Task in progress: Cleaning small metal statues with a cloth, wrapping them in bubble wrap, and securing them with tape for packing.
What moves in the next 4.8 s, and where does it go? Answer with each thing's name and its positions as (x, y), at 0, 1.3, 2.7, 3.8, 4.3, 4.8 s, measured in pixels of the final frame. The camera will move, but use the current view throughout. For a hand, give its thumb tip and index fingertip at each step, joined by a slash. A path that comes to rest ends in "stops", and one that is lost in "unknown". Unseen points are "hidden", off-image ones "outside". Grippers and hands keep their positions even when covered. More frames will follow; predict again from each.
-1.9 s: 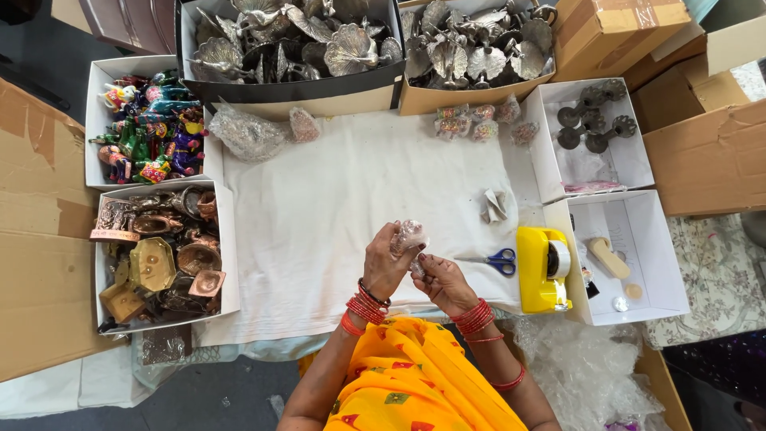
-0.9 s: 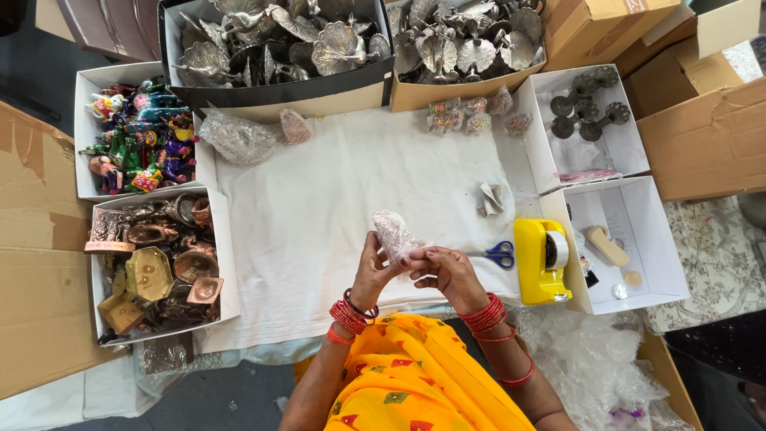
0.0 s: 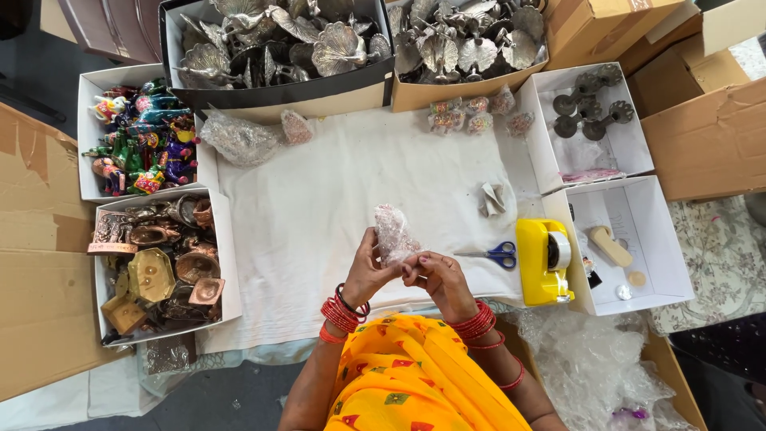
bubble-wrapped small statue: (394, 237) (404, 286) (408, 250) (409, 249) (406, 254) (406, 261)
left hand: (406, 264)/(394, 235) (391, 263)/(415, 265) (420, 269)/(404, 253) (424, 272)/(408, 260) (426, 275)/(411, 257) (412, 263)/(403, 262)
right hand: (426, 257)/(410, 263) (424, 304)/(394, 267) (421, 265)/(419, 249) (423, 259)/(424, 249) (428, 258)/(423, 255) (416, 255)/(424, 241)

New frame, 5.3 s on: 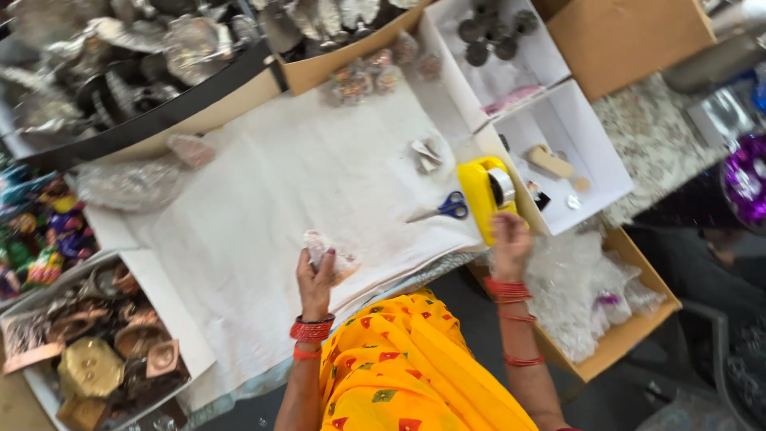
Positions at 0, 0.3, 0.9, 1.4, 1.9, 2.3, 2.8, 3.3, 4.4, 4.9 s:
bubble-wrapped small statue: (328, 255) (340, 251) (358, 255) (350, 254) (350, 254) (350, 256) (331, 248) (343, 252) (349, 264) (352, 263)
left hand: (332, 253)/(329, 251) (344, 249)/(341, 249) (360, 252)/(355, 254) (353, 252)/(347, 254) (353, 252)/(346, 254) (353, 254)/(347, 255) (333, 244)/(327, 243) (350, 251)/(343, 248) (349, 258)/(349, 251) (347, 257)/(353, 253)
right hand: (499, 218)/(501, 213) (551, 239)/(549, 235) (519, 221)/(518, 218) (543, 229)/(535, 227) (521, 240)/(515, 239) (515, 238)/(506, 234) (504, 264)/(502, 263) (373, 279)/(371, 277) (362, 268)/(360, 264) (360, 261)/(358, 257)

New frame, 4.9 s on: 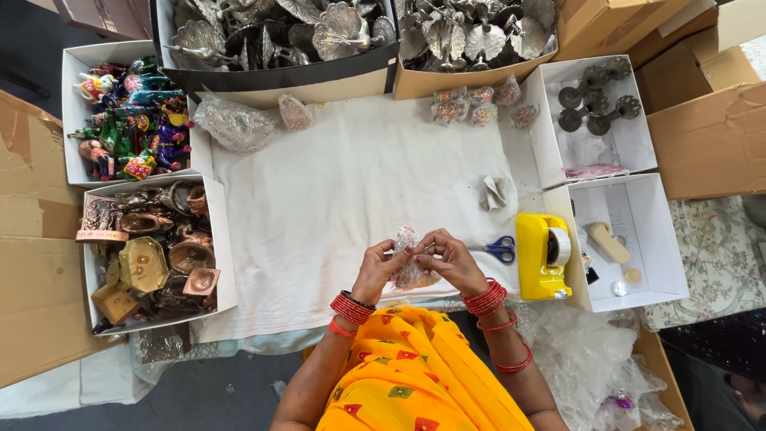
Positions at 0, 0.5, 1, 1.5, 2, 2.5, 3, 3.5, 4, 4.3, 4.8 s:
left hand: (407, 250)/(411, 250) (406, 251)/(408, 253) (403, 253)/(399, 261) (405, 257)/(403, 263) (401, 259)/(414, 259) (409, 262)/(415, 256) (395, 248)/(400, 268) (391, 246)/(405, 259) (393, 245)/(398, 264) (391, 243)/(401, 261) (392, 242)/(400, 258)
right hand: (418, 258)/(417, 254) (414, 258)/(413, 253) (410, 258)/(415, 225) (414, 263)/(411, 230) (415, 264)/(409, 260) (414, 259)/(405, 257) (410, 262)/(402, 255) (410, 259)/(401, 253) (413, 246)/(399, 254) (437, 233)/(392, 249) (409, 262)/(397, 247)

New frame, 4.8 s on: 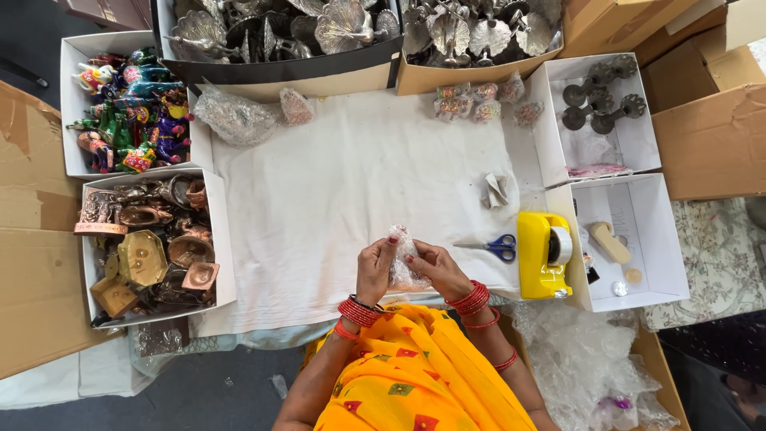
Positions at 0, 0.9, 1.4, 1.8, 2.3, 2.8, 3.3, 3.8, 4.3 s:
bubble-wrapped small statue: (405, 257) (410, 240) (381, 227) (332, 216) (299, 131) (329, 86) (322, 84) (322, 85) (318, 81)
left hand: (393, 238)/(401, 254) (388, 230)/(393, 217) (385, 237)/(375, 216) (336, 222)/(332, 209) (302, 143)/(299, 130) (328, 103)/(327, 83) (333, 111)/(318, 84) (345, 112)/(321, 105) (334, 111)/(313, 101)
right hand: (410, 259)/(398, 243) (408, 256)/(410, 228) (392, 256)/(404, 217) (398, 234)/(412, 209) stops

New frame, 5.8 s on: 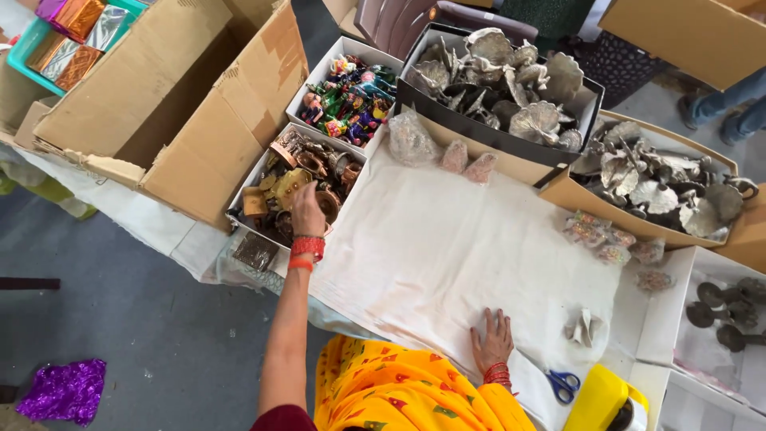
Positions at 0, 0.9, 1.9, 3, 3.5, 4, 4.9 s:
copper statue: (351, 175) (342, 174) (339, 168) (449, 292) (445, 305) (468, 299) (472, 271)
small white cleaning cloth: (582, 328) (582, 328) (582, 328) (582, 328) (577, 320) (463, 287) (502, 249)
left hand: (313, 198)/(311, 182) (343, 175)/(349, 168) (329, 167)/(329, 159) (439, 294)/(439, 287) (444, 321)/(439, 277) (447, 280)/(457, 293) (456, 247)/(473, 260)
right hand: (472, 329)/(489, 308) (469, 332)/(482, 312) (474, 335)/(487, 314) (560, 344)/(577, 335) (568, 324)/(578, 330) (468, 309)/(468, 291) (490, 277)/(501, 249)

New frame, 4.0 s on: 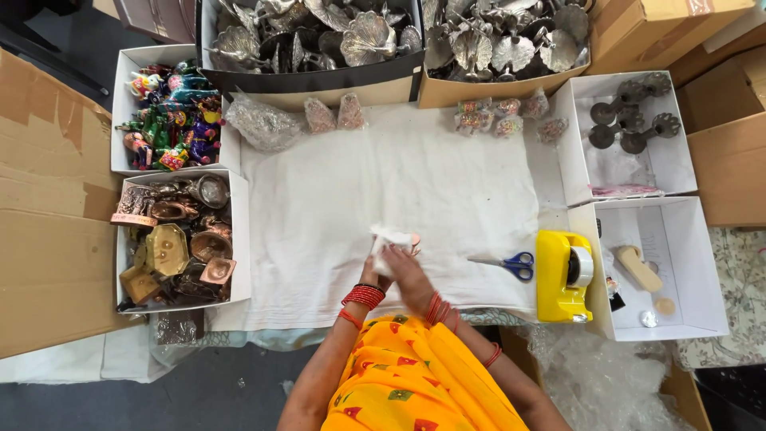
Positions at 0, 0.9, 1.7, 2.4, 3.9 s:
copper statue: (405, 248) (382, 232) (389, 225) (376, 197) (378, 204)
small white cleaning cloth: (389, 244) (396, 197) (400, 189) (382, 219) (399, 184)
left hand: (376, 243)/(394, 247) (356, 217)/(380, 218) (369, 200)/(386, 200) (360, 195)/(366, 195) (355, 205)/(371, 202)
right hand: (402, 263)/(394, 247) (397, 230)/(394, 198) (401, 231)/(397, 197) (386, 257)/(386, 223) (408, 213)/(408, 187)

